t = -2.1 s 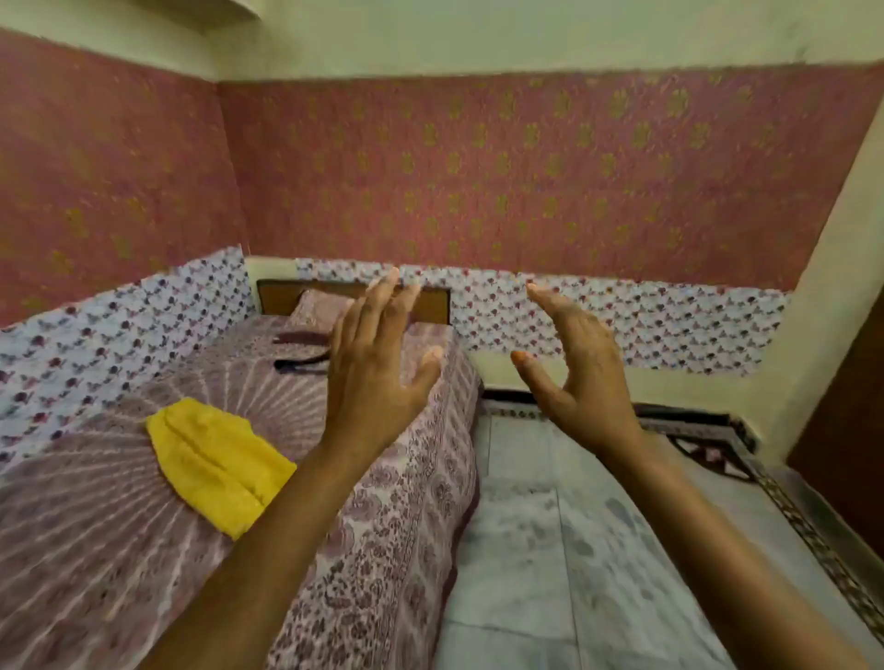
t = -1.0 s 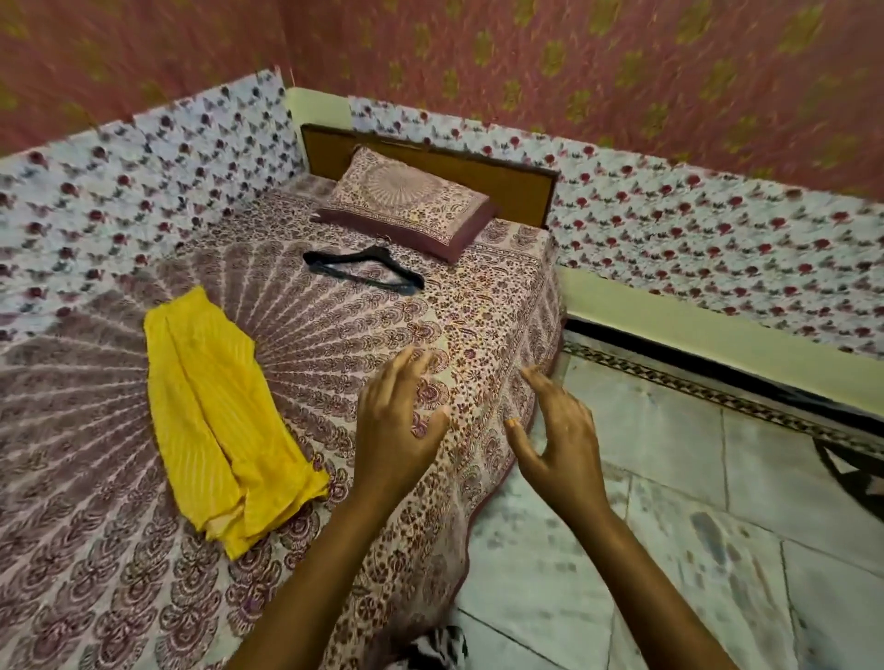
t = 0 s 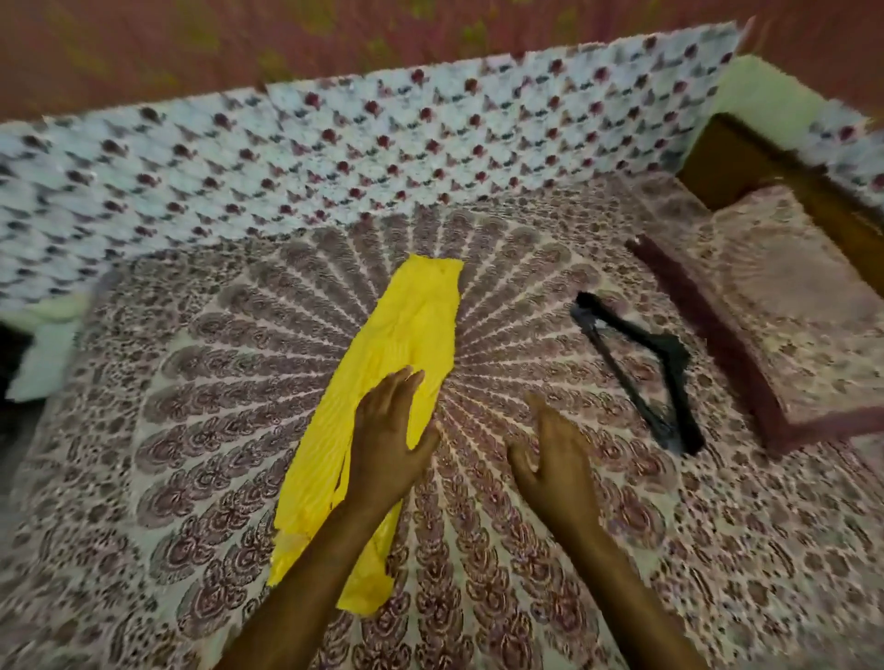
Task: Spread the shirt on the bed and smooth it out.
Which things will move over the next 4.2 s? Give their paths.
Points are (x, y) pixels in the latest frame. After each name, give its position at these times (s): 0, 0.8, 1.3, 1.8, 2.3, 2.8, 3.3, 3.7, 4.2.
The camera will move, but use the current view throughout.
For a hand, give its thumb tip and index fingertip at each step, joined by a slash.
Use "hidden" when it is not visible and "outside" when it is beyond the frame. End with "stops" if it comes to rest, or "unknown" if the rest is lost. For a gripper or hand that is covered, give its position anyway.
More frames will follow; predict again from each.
yellow striped shirt: (362, 401) (362, 401) (405, 369) (414, 367) (430, 388) (429, 398) (421, 351) (392, 340) hidden
left hand: (437, 420)/(419, 374) (395, 283)/(388, 282) (391, 299)/(383, 295) (408, 288)/(409, 282) (422, 305)/(430, 296) (426, 300)/(420, 300) (399, 247)/(393, 256) (279, 135)/(274, 139) unknown
right hand: (509, 432)/(530, 390) (434, 303)/(439, 292) (413, 309)/(435, 299) (487, 295)/(482, 290) (524, 298)/(527, 297) (505, 302)/(516, 307) (484, 230)/(486, 244) (521, 129)/(515, 150) unknown

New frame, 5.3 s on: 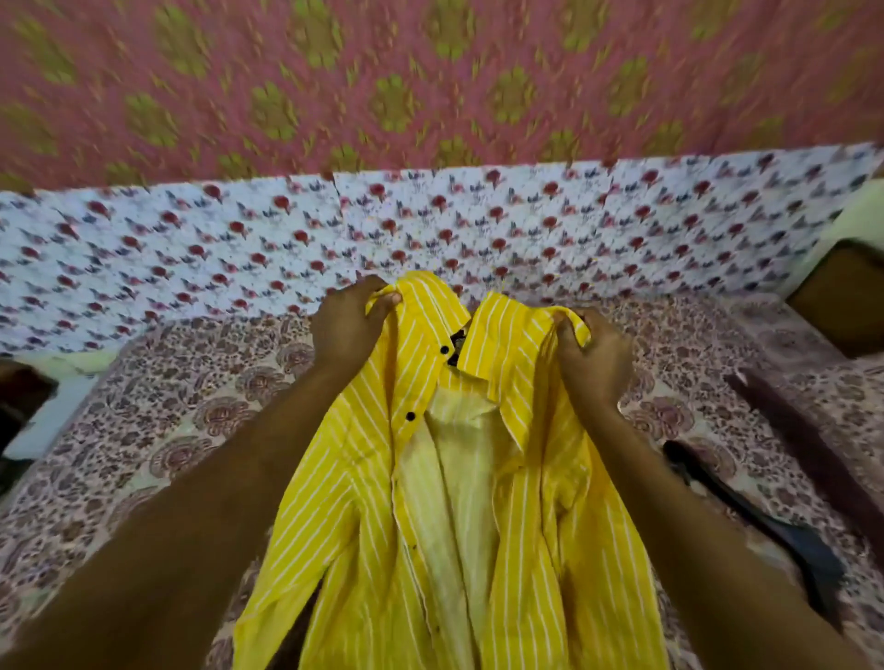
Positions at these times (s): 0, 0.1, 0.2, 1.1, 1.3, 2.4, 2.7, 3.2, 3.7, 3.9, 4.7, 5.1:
yellow striped shirt: (456, 553) (459, 512) (465, 505) (456, 582) (448, 593) (400, 628) (415, 620) (392, 626) (377, 631) (398, 620) (403, 600) (409, 596)
left hand: (401, 289)/(387, 286) (413, 297)/(403, 292) (425, 314)/(417, 306) outside/(409, 641) outside outside outside (193, 647)/(252, 645) outside/(232, 669) (151, 669)/(154, 665) outside outside
right hand: (565, 309)/(573, 307) (560, 318)/(568, 316) (551, 327)/(565, 328) outside/(491, 642) outside (277, 601)/(247, 632) (282, 604)/(270, 600) (235, 614)/(229, 609) (234, 616)/(228, 612) (265, 613)/(277, 599) (295, 572)/(306, 565) (282, 603)/(281, 607)

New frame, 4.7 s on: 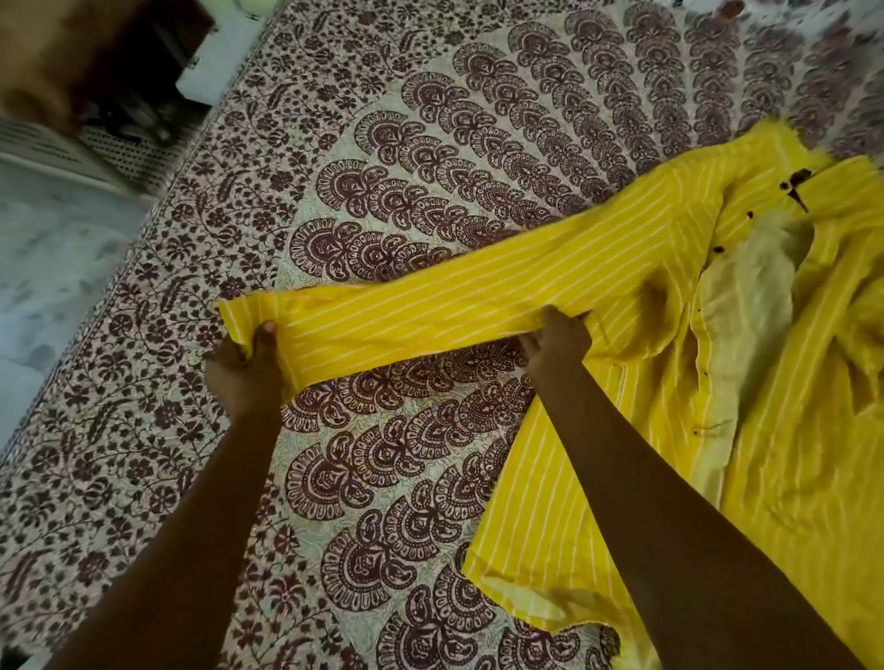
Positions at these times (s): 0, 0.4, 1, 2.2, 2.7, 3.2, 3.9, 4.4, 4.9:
yellow striped shirt: (718, 394) (712, 391) (725, 404) (742, 412) (767, 441) (740, 425) (728, 426) (717, 432) (730, 424)
left hand: (269, 319)/(265, 344) (304, 360)/(270, 361) (329, 392)/(314, 376) (542, 586)/(559, 524) (488, 495)/(499, 486) (389, 489)/(407, 480) (360, 466)/(381, 461) (354, 478)/(372, 452) (483, 364)/(497, 360)
right hand: (539, 312)/(541, 310) (514, 338)/(519, 341) (536, 372)/(527, 367) (645, 567)/(658, 565) (602, 537)/(666, 519) (659, 582)/(654, 567) (574, 599)/(580, 619) (556, 603)/(564, 613) (659, 468)/(662, 468)

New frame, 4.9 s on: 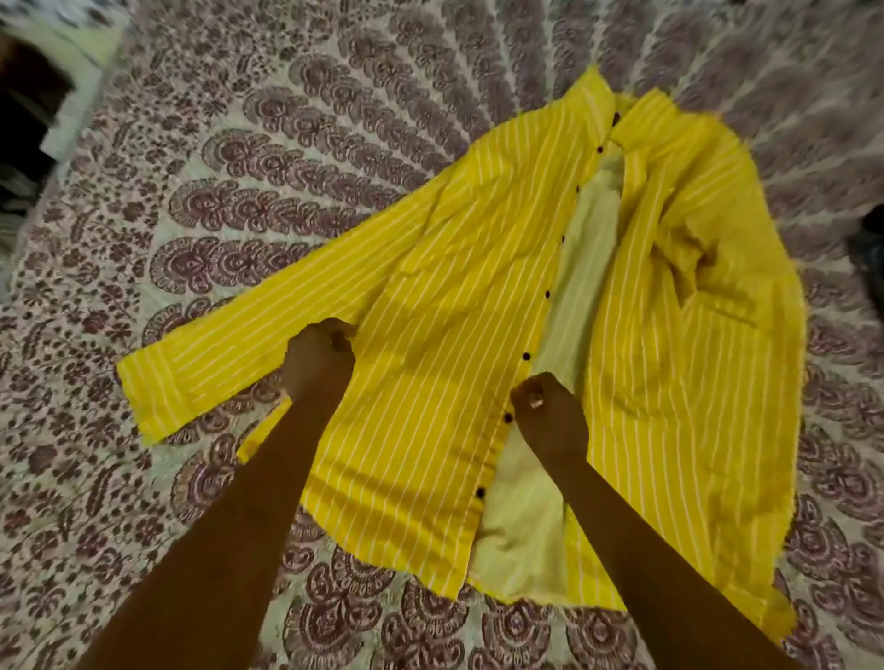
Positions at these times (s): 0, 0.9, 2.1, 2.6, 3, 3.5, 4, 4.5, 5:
yellow striped shirt: (566, 338) (561, 343) (559, 323) (551, 315) (555, 326) (558, 338) (557, 341) (555, 361) (543, 370)
left hand: (337, 336)/(353, 331) (375, 134)/(364, 148) (458, 136)/(464, 112) (379, 334)/(376, 306) (309, 457)/(282, 446) (270, 490)/(260, 447) (288, 489)/(302, 473) (253, 593)/(264, 584) (270, 567)/(267, 555)
right hand: (517, 394)/(521, 394) (572, 195)/(585, 203) (544, 161)/(569, 136) (485, 366)/(515, 340) (477, 492)/(504, 443) (493, 583)/(521, 510) (539, 593)/(514, 554) outside/(503, 662) outside/(479, 645)

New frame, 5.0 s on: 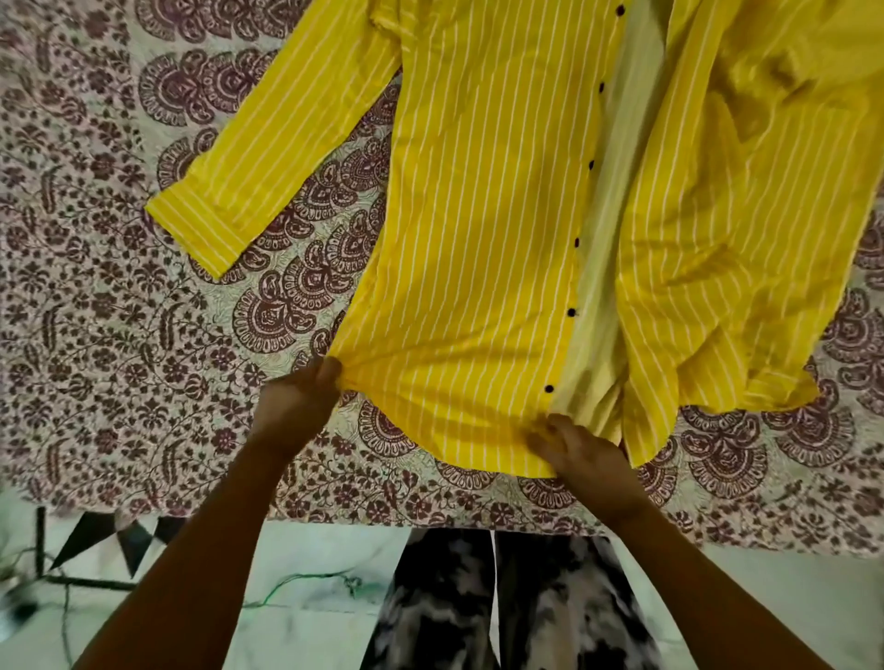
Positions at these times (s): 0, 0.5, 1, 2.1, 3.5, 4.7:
yellow striped shirt: (597, 173) (595, 172) (580, 183) (574, 164) (479, 141) (486, 147)
left hand: (338, 381)/(334, 371) (297, 404)/(311, 391) (317, 407)/(324, 408) (211, 214)/(184, 229) (57, 224)/(31, 205) (63, 226)/(59, 241)
right hand: (565, 458)/(529, 430) (501, 423)/(530, 458) (513, 470)/(535, 488) (380, 98)/(390, 77) (315, 134)/(312, 116) (320, 140)/(317, 132)

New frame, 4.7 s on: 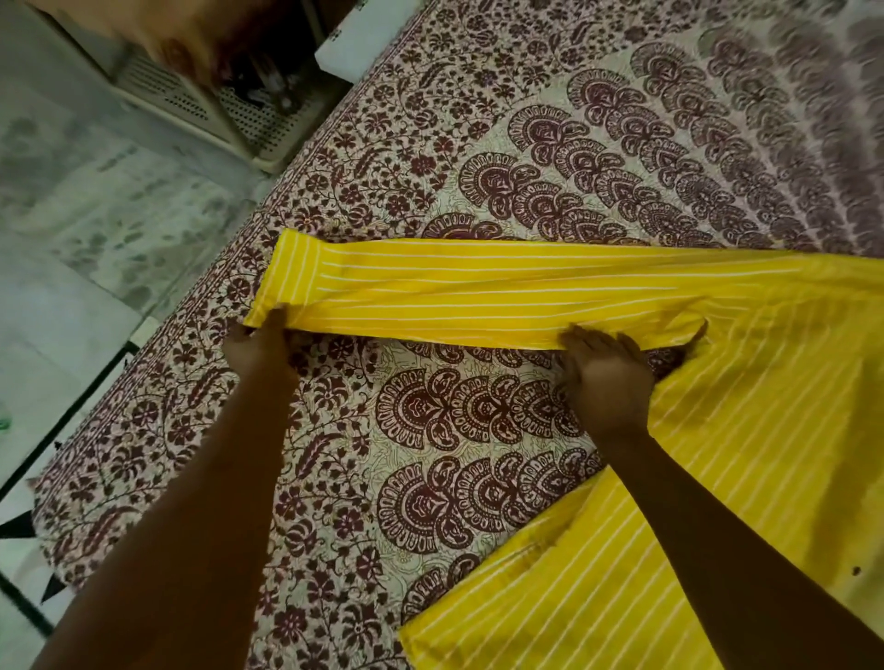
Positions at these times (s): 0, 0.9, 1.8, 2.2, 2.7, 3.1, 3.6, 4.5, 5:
yellow striped shirt: (815, 518) (777, 481) (751, 484) (804, 509) outside (871, 645) (870, 596) outside outside
left hand: (287, 307)/(274, 318) (329, 237)/(319, 221) (269, 254)/(264, 251) (349, 319)/(339, 283) (462, 331)/(454, 289) (708, 394)/(693, 353) (738, 432)/(737, 392) outside outside
right hand: (573, 359)/(567, 345) (524, 360)/(519, 319) (514, 369)/(517, 333) (519, 372)/(524, 343) (660, 448)/(673, 409) (853, 523)/(862, 489) outside outside outside

